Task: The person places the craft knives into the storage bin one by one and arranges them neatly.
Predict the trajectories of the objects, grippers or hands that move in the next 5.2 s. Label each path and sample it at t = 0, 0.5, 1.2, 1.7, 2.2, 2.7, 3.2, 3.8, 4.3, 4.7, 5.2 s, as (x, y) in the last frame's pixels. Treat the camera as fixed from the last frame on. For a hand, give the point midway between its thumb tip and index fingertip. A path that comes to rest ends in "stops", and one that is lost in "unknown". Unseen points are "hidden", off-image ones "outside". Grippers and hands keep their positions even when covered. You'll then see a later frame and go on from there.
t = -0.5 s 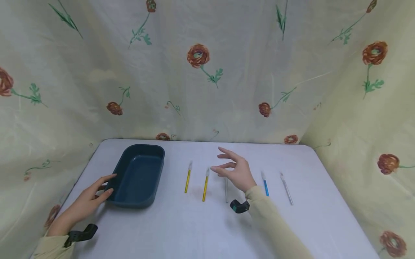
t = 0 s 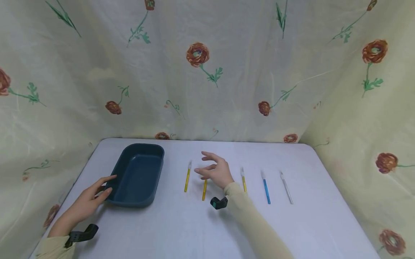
gold craft knife: (187, 178) (187, 178) (187, 178) (187, 178) (188, 178) (188, 178) (187, 178) (186, 176) (175, 165) (157, 163) (139, 163)
right hand: (204, 159) (196, 162) (192, 165) (191, 166) (191, 166) (191, 166) (191, 165) (191, 162) (181, 153) (165, 151) (149, 151)

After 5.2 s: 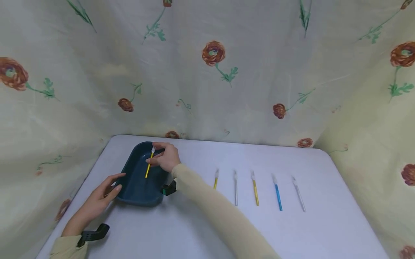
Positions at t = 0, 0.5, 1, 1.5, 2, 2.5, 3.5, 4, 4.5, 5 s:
gold craft knife: (150, 163) (141, 168) stops
right hand: (159, 150) (150, 156) (149, 159) (149, 159) (150, 160) (152, 158) (158, 142) (186, 139) (201, 149) (217, 160)

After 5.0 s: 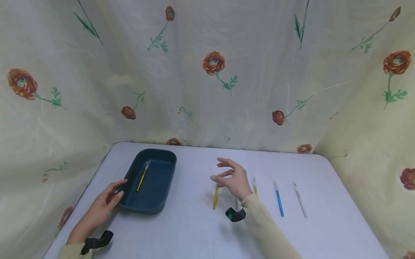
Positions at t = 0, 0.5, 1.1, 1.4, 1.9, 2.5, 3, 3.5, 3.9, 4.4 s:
right hand: (218, 165) (221, 175) (220, 177) (219, 178) (218, 178) (217, 178) (217, 179) (217, 178) (216, 176) (213, 170)

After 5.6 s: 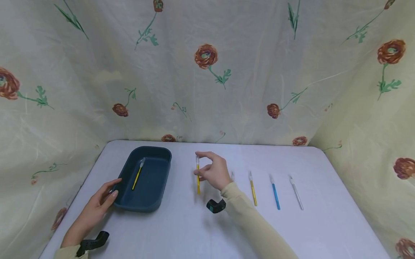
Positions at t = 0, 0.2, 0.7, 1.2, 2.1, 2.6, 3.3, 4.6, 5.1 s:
gold craft knife: (198, 176) (194, 173) (173, 165) (154, 166) (145, 171) (142, 175) stops
right hand: (201, 161) (197, 159) (178, 151) (160, 152) (154, 157) (152, 161) (150, 163) (168, 152) (188, 155)

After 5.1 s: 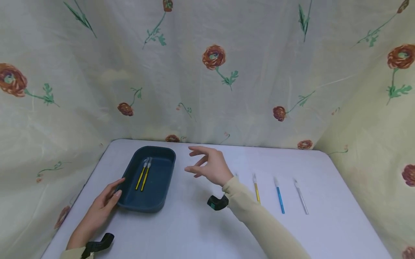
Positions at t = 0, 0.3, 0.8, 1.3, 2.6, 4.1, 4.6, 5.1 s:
silver craft knife: (237, 177) (237, 177) (237, 177) (237, 177) (243, 191) (243, 194) (236, 190) (222, 185)
right hand: (193, 156) (206, 158) (226, 162) (238, 171) (236, 178) (236, 177) (230, 172) (217, 166)

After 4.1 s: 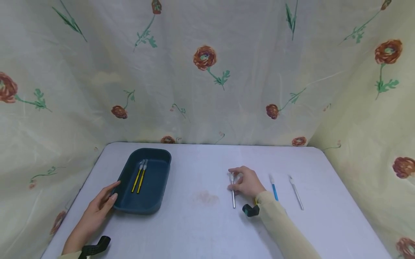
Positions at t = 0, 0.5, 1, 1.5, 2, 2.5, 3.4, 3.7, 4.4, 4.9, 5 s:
silver craft knife: (233, 191) (225, 186) (211, 179) (194, 174) (178, 170) (165, 167) (149, 172) (146, 173) (145, 175) stops
right hand: (232, 176) (225, 171) (212, 165) (198, 160) (183, 155) (171, 154) (157, 159) (155, 160) (154, 162) (153, 165) (153, 165)

